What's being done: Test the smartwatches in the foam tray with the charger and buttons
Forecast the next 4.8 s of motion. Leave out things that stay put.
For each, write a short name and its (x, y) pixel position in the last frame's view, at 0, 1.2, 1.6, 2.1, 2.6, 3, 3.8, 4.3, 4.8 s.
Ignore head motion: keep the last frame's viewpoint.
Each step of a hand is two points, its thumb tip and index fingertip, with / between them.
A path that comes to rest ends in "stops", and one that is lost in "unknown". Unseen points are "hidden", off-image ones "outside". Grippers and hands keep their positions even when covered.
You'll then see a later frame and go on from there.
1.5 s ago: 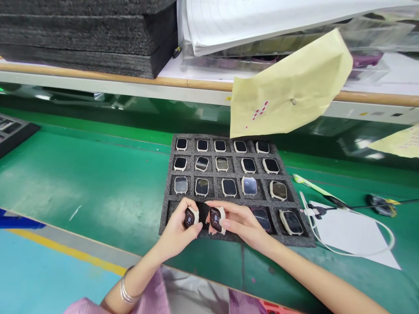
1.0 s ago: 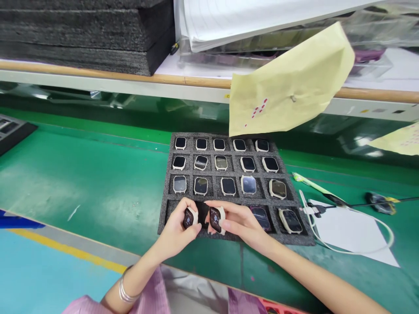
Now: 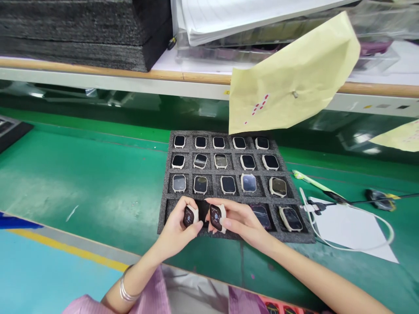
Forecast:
silver smartwatch: (190, 215) (189, 215) (187, 208) (191, 213) (186, 210) (180, 212) (183, 210) (202, 198) (203, 199)
silver smartwatch: (217, 217) (216, 218) (220, 210) (218, 212) (216, 217) (201, 212) (208, 217) stops
silver smartwatch: hidden hidden hidden hidden hidden hidden (229, 214) (235, 205) (232, 201)
left hand: (201, 220)/(196, 212) (202, 218)/(196, 209) (183, 207)/(190, 190) (191, 214)/(196, 194) (189, 212)/(191, 191) (186, 213)/(188, 192) (195, 216)/(192, 192) (216, 205)/(214, 186) (216, 205)/(214, 193)
right hand: (221, 221)/(207, 199) (221, 220)/(207, 198) (220, 207)/(210, 195) (219, 212)/(208, 195) (214, 234)/(205, 197) (205, 222)/(193, 200) (221, 215)/(223, 208) (242, 209)/(226, 182) (238, 205)/(223, 185)

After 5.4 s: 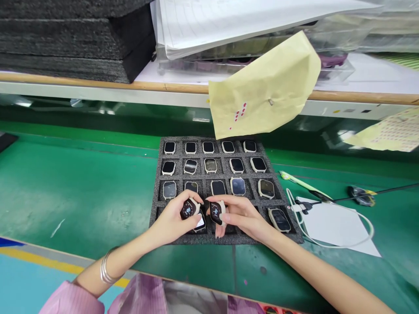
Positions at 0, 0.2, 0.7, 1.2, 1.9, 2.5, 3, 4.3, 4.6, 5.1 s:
silver smartwatch: (189, 208) (190, 209) (189, 208) (188, 207) (187, 208) (186, 209) (194, 206) (185, 202) (181, 207) (175, 207)
left hand: (199, 215)/(201, 203) (199, 215)/(201, 203) (199, 215)/(201, 203) (198, 213)/(199, 201) (198, 214)/(198, 203) (198, 213)/(198, 203) (194, 215)/(201, 190) (191, 200)/(192, 189) (188, 216)/(188, 193) (185, 215)/(184, 196)
right hand: (221, 216)/(206, 198) (221, 217)/(207, 197) (224, 216)/(211, 195) (225, 213)/(212, 194) (223, 216)/(210, 195) (227, 214)/(215, 193) (223, 212)/(213, 192) (222, 227)/(209, 204) (244, 212)/(246, 213) (246, 207)/(238, 201)

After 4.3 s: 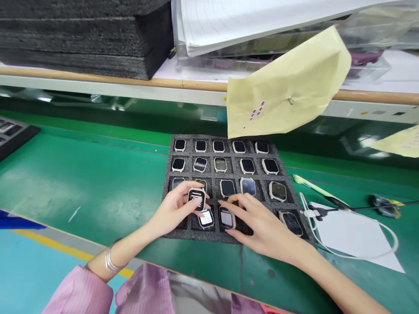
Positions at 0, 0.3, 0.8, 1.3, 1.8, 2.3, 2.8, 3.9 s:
silver smartwatch: (196, 199) (193, 204) (185, 203) (203, 197) (200, 203) (201, 205) stops
purple smartwatch: hidden (259, 221) (263, 215) (244, 204) (239, 207) (240, 209) stops
left hand: (202, 198)/(203, 187) (199, 213)/(200, 190) (195, 211)/(195, 193) (218, 203)/(211, 191) (213, 208)/(207, 198) (211, 211)/(208, 202) (209, 208)/(206, 201) (204, 210)/(205, 201)
right hand: (231, 227)/(218, 203) (255, 214)/(256, 215) (259, 208)/(250, 202) (251, 207)/(235, 189) (248, 210)/(231, 191) (246, 212)/(231, 194) stops

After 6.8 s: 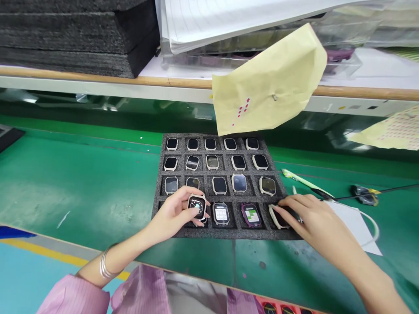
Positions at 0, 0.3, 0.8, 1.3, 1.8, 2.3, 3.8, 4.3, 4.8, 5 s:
silver smartwatch: (196, 207) (190, 205) (204, 196) (198, 196) (197, 197) (193, 198) (192, 210) (192, 204) stops
large silver smartwatch: (280, 216) (281, 217) (248, 192) (230, 199) (230, 202) (237, 207) (250, 212) (242, 208) stops
left hand: (201, 208)/(203, 197) (196, 211)/(195, 194) (212, 197)/(210, 184) (208, 200)/(204, 185) (206, 200)/(204, 185) (207, 204)/(203, 190) (207, 215)/(197, 207) (201, 210)/(201, 202) stops
right hand: (273, 211)/(273, 210) (271, 215)/(274, 208) (243, 186)/(234, 177) (237, 193)/(220, 178) (239, 201)/(220, 186) (245, 210)/(224, 188) (259, 227)/(227, 195) (246, 212)/(229, 190) (242, 213)/(228, 191) (241, 212)/(227, 190)

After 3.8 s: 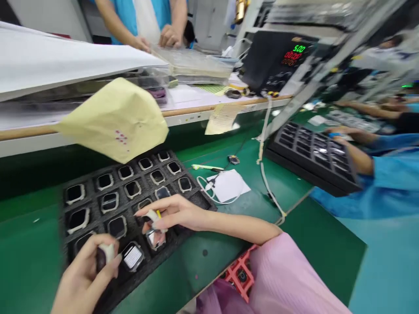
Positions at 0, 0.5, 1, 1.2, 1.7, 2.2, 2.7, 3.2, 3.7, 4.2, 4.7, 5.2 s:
silver smartwatch: (105, 256) (103, 249) (103, 251) (103, 251) (100, 253) (110, 242) (112, 242) (104, 245) (103, 249) (105, 247) (107, 250) (106, 251)
large silver smartwatch: (149, 220) (142, 221) (142, 221) (141, 222) (141, 226) (139, 220) (148, 225) (142, 231) (136, 230) (139, 227) stops
left hand: (123, 248)/(115, 246) (118, 248)/(112, 240) (117, 248)/(113, 241) (117, 248)/(112, 240) (116, 250)/(109, 243) (110, 241)/(116, 223) (112, 247)/(118, 223) (121, 240)/(112, 233) (119, 246)/(113, 239) (120, 245)/(116, 234) (119, 251)/(117, 237) (119, 253)/(116, 240)
right hand: (155, 229)/(133, 215) (146, 222)/(131, 210) (146, 225)/(130, 212) (145, 224)/(129, 211) (148, 227)/(129, 217) (143, 213)/(129, 211) (150, 232)/(126, 213) (140, 239)/(127, 222) (141, 231)/(126, 224) (142, 232)/(127, 218) (144, 232)/(128, 222) (146, 232)/(129, 221)

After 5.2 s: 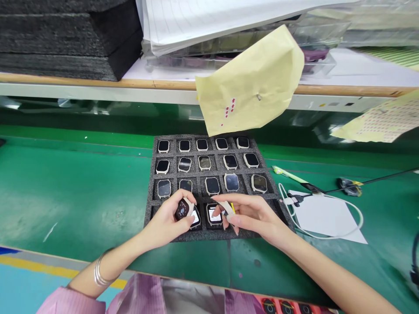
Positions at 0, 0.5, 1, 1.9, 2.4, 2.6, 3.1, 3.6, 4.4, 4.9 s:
silver smartwatch: (184, 208) (184, 207) (181, 205) (181, 206) (186, 202) (187, 202) (190, 204) (190, 204) (191, 209) (176, 213)
large silver smartwatch: (226, 209) (228, 210) (226, 207) (230, 211) (225, 208) (227, 211) (225, 205) (227, 211) (266, 218) (268, 214)
left hand: (192, 216)/(193, 205) (193, 215)/(193, 202) (189, 210)/(190, 198) (193, 214)/(191, 196) (190, 212)/(194, 187) (192, 212)/(195, 187) (188, 213)/(196, 192) (189, 212)/(196, 192) (197, 206)/(198, 196) (184, 218)/(185, 200)
right hand: (229, 218)/(213, 198) (229, 221)/(214, 199) (224, 214)/(211, 195) (231, 222)/(214, 199) (228, 195)/(214, 193) (228, 193)/(209, 188) (228, 190)/(213, 188) (222, 210)/(209, 187) (257, 225)/(248, 204) (271, 207)/(261, 192)

